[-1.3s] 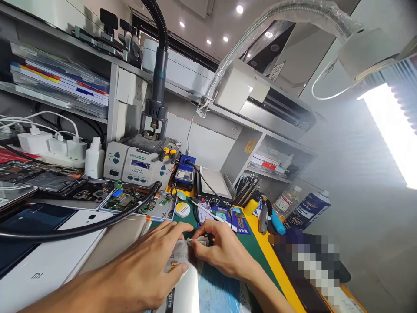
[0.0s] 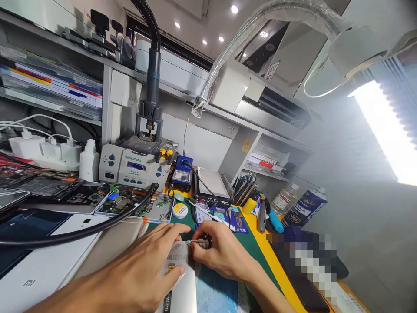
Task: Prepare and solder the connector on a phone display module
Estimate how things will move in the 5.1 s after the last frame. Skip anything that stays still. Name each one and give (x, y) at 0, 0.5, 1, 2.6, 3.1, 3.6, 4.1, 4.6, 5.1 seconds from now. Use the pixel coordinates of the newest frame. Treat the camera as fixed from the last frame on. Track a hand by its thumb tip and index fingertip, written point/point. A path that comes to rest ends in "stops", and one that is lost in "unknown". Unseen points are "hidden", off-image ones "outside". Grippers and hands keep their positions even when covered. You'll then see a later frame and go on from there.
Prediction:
phone display module: (179, 285) (178, 285) (178, 285) hidden hidden (175, 286) (172, 307) (175, 304) (175, 304)
right hand: (197, 250)/(192, 248) (197, 247)/(192, 246) (196, 242)/(192, 244) (191, 252)/(187, 246) (188, 255)/(187, 245) (194, 250)/(190, 249) stops

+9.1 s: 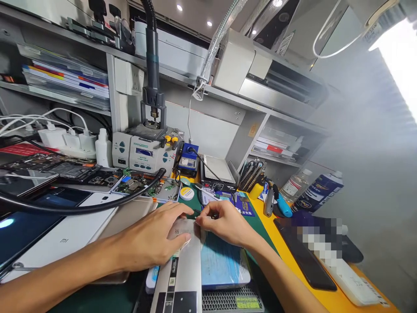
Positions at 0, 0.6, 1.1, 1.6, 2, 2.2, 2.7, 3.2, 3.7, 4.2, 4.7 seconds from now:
phone display module: (182, 270) (181, 270) (182, 269) (182, 269) (182, 258) (182, 253) (185, 245) (186, 247) (193, 248) (215, 259) (216, 258)
small white wipe: (207, 217) (206, 219) (204, 217) (204, 216) (206, 207) stops
left hand: (189, 232)/(195, 216) (189, 233)/(195, 216) (188, 233)/(195, 216) (188, 233)/(196, 216) (187, 227)/(194, 206) (186, 223)/(192, 200) (187, 219)/(189, 194) (186, 223)/(189, 196) (189, 226)/(186, 201) (188, 234)/(193, 219) (196, 232)/(203, 223)
right hand: (201, 222)/(201, 226) (203, 225)/(200, 226) (201, 223)/(199, 224) (202, 222)/(201, 223) (205, 206)/(206, 210) (207, 200)/(206, 205) (208, 198)/(204, 187) (198, 236)/(209, 238) (201, 223)/(206, 234) (199, 235)/(205, 243) (200, 236)/(207, 242)

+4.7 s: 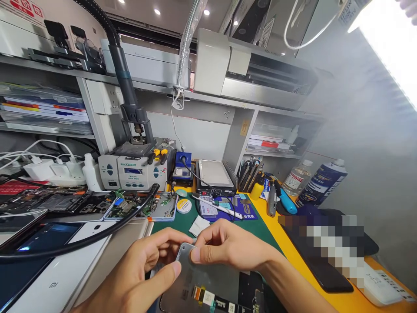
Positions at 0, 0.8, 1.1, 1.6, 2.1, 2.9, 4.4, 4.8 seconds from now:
phone display module: (210, 287) (231, 232) (226, 236) (226, 244) (223, 248) (219, 245) (218, 253) (217, 258)
left hand: (186, 260)/(196, 244) (183, 235)/(190, 235) (184, 235)/(187, 237) (187, 244)/(182, 256) (178, 228)/(169, 266) (170, 221)/(165, 265) (172, 237)/(156, 283) (176, 232)/(164, 284)
right hand: (189, 266)/(201, 267) (209, 229)/(199, 233) (195, 240)/(201, 251) (186, 233)/(185, 260) (182, 241)/(187, 266) (216, 200)/(180, 254) (214, 204)/(177, 274) (207, 215)/(175, 280)

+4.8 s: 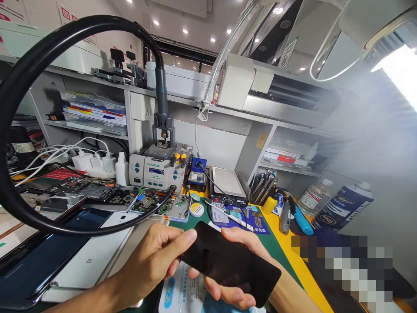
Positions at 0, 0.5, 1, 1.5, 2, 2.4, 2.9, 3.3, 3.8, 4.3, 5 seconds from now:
phone display module: (231, 263) (229, 262) (213, 254) (211, 255) (216, 258) (218, 260) (214, 261) (208, 271) stops
left hand: (198, 231)/(184, 277) (187, 214)/(186, 263) (180, 211)/(199, 223) (194, 225)/(200, 226) (198, 241)/(197, 236) (198, 240)/(193, 242) (198, 232)/(188, 245) (192, 244)/(182, 254) (191, 230)/(182, 240) (193, 229)/(186, 238) (191, 223)/(185, 229)
right hand: (224, 221)/(191, 276) (224, 215)/(193, 273) (202, 293)/(200, 230) (200, 289)/(199, 229) (202, 287)/(202, 231) (227, 237)/(219, 238) (234, 224)/(231, 232) (240, 225)/(238, 227) (241, 246)/(237, 242) (244, 245)/(242, 245) (242, 229)/(246, 231)

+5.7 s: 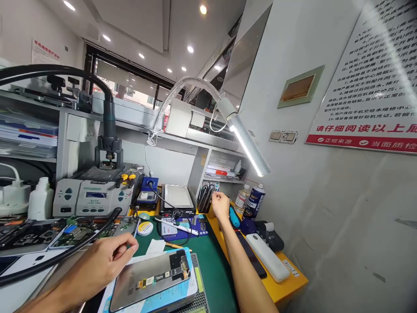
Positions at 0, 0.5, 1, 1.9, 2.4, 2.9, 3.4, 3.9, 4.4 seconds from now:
small white wipe: (156, 248) (156, 248) (156, 248) (156, 248) (156, 248) (150, 237) (131, 247) (124, 248) (125, 254)
metal tweezers: hidden hidden (210, 178) (188, 218) (213, 200) (206, 203) (173, 227) (154, 240) (155, 241)
left hand: (140, 248)/(131, 258) (135, 242)/(128, 254) (135, 242)/(129, 252) (136, 241)/(131, 248) (157, 237)/(152, 237) (157, 229)/(151, 233) (136, 240)/(139, 235) (130, 239)/(134, 235) (128, 246)/(135, 241)
right hand: (208, 196)/(212, 195) (203, 192)/(206, 191) (208, 173)/(209, 175) (187, 214)/(192, 222) (214, 194)/(210, 201) (201, 198)/(202, 205) (173, 225)/(170, 227) (152, 240)/(151, 242) (144, 247)/(145, 248)

